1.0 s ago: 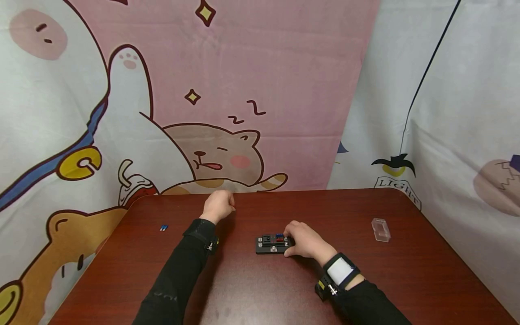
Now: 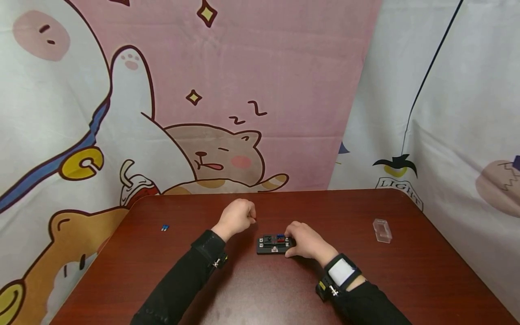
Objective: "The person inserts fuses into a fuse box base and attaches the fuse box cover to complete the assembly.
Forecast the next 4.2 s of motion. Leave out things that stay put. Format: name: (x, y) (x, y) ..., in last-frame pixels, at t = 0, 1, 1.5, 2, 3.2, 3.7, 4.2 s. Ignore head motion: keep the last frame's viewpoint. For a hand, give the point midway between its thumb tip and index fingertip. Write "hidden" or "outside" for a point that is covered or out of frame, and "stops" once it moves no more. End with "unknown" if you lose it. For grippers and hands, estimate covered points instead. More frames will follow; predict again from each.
red blade fuse: (255, 221) (265, 231) (268, 234) (268, 235) hidden hidden hidden
left hand: (252, 222) (263, 232) (266, 235) stops

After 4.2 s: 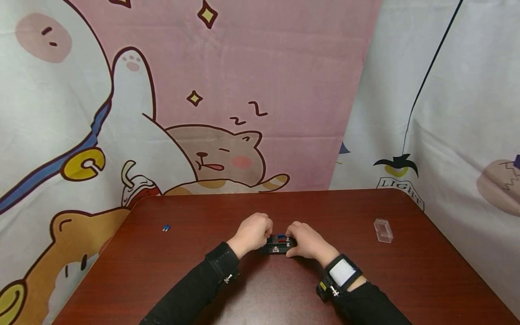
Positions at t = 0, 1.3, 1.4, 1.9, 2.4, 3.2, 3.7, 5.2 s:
left hand: (267, 238) (267, 239) (267, 238) (267, 238) (266, 239) (266, 239) (266, 239) (203, 226)

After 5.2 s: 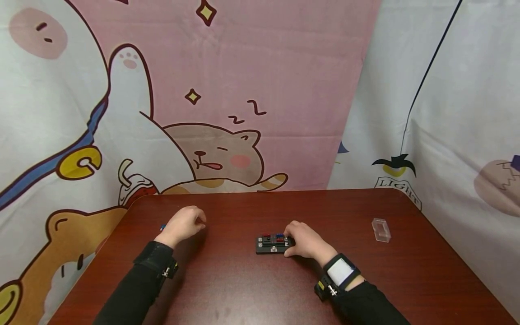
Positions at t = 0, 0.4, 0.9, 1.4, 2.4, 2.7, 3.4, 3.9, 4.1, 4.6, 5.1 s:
blue blade fuse: (162, 227) (162, 227) (162, 227) (162, 227) (165, 228) (165, 227) (166, 229) (175, 222) (182, 221) (210, 222) (234, 227)
left hand: (201, 226) (186, 223) (169, 222) (160, 227) (161, 229) (160, 230) (159, 230) (169, 223) (176, 222) (205, 223) (230, 230)

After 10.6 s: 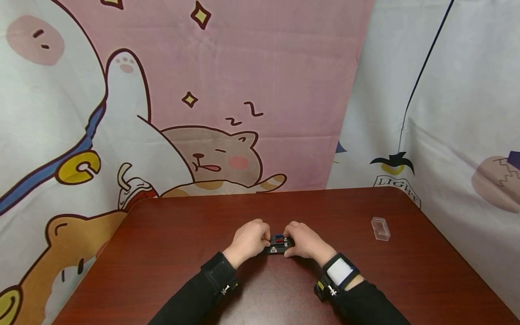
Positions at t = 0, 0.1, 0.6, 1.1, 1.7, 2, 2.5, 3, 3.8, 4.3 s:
clear plastic fuse box cover: (380, 228) (380, 228) (380, 228) (380, 228) (380, 228) (380, 228) (380, 228) (379, 228) (377, 226) (343, 221)
right hand: (283, 249) (283, 249) (283, 249) (283, 249) (283, 249) (283, 249) (302, 240) (358, 220) (382, 231) (350, 226)

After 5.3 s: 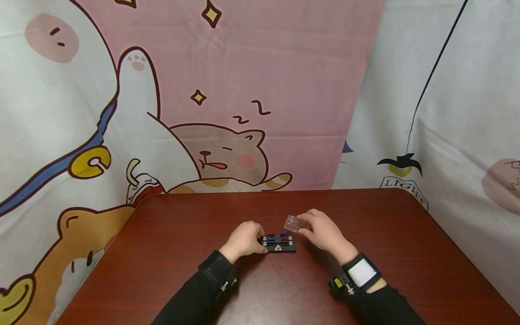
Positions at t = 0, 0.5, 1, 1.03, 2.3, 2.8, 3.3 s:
clear plastic fuse box cover: (296, 225) (280, 230) (277, 234) (277, 234) (276, 236) (276, 236) hidden
right hand: (298, 227) (281, 231) (278, 236) stops

